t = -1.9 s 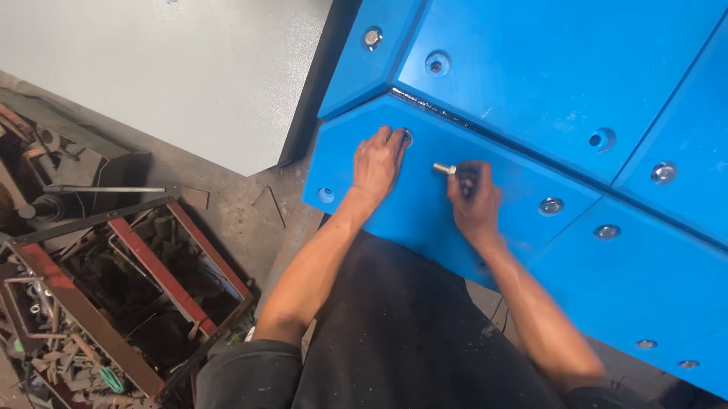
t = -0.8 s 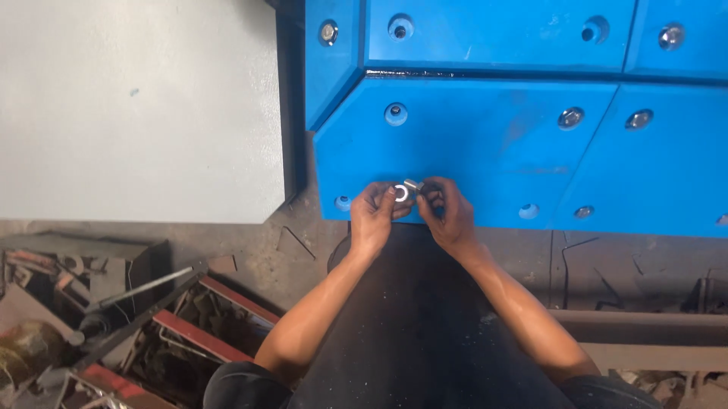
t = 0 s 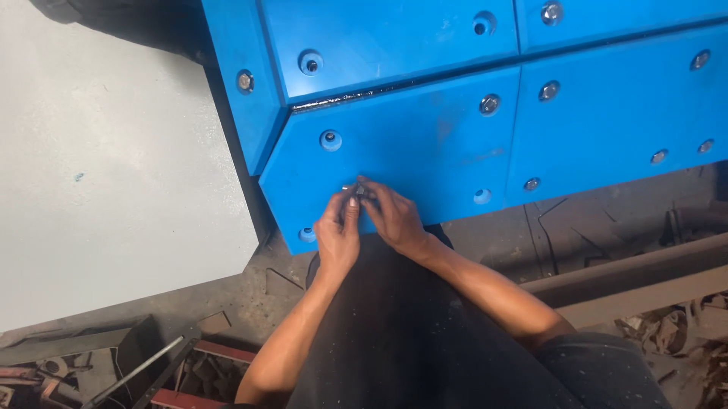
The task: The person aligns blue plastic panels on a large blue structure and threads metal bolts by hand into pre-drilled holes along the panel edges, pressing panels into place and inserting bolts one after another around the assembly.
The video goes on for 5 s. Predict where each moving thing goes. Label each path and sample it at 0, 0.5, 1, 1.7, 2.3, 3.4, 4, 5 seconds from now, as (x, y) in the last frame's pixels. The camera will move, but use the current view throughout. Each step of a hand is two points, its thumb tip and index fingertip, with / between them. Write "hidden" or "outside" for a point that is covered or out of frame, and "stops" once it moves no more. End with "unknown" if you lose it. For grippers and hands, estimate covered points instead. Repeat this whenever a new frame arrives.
silver hex bolt: (362, 192) (379, 186) (382, 179) (339, 146) (330, 146) (337, 140) stops
silver metal washer: (356, 191) (386, 186) (390, 179) (343, 146) hidden hidden hidden hidden
left hand: (355, 199)/(352, 186) (283, 229)/(270, 221) (305, 234)/(312, 235) (305, 230)/(311, 234) (310, 233)/(314, 234) stops
right hand: (362, 205)/(364, 182) (381, 199)/(386, 181) (387, 188)/(389, 171) (346, 155)/(348, 137) (336, 151)/(328, 139) (336, 145)/(352, 145) (334, 156)/(339, 141) (338, 151)/(348, 145)

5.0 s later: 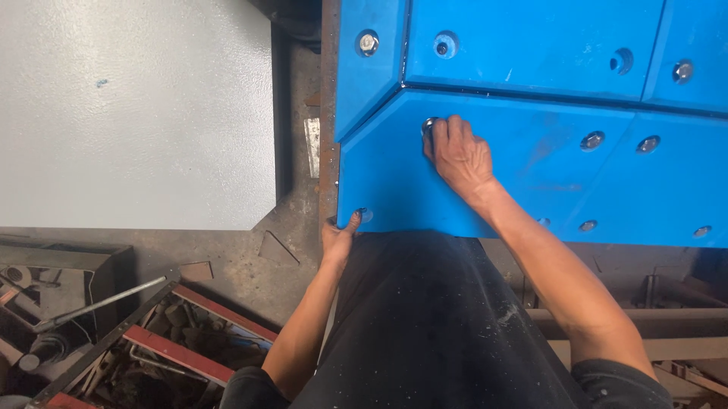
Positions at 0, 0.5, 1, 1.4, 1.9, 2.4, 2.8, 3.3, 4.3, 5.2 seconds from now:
right hand: (426, 134)/(440, 131) (420, 128)/(441, 131) (426, 138)/(438, 129) (436, 136)/(427, 121) (429, 132)/(429, 118) (426, 127)/(429, 118) (416, 126)/(433, 124) (426, 130)/(434, 115) (431, 131)/(430, 119) (421, 127)/(436, 124)

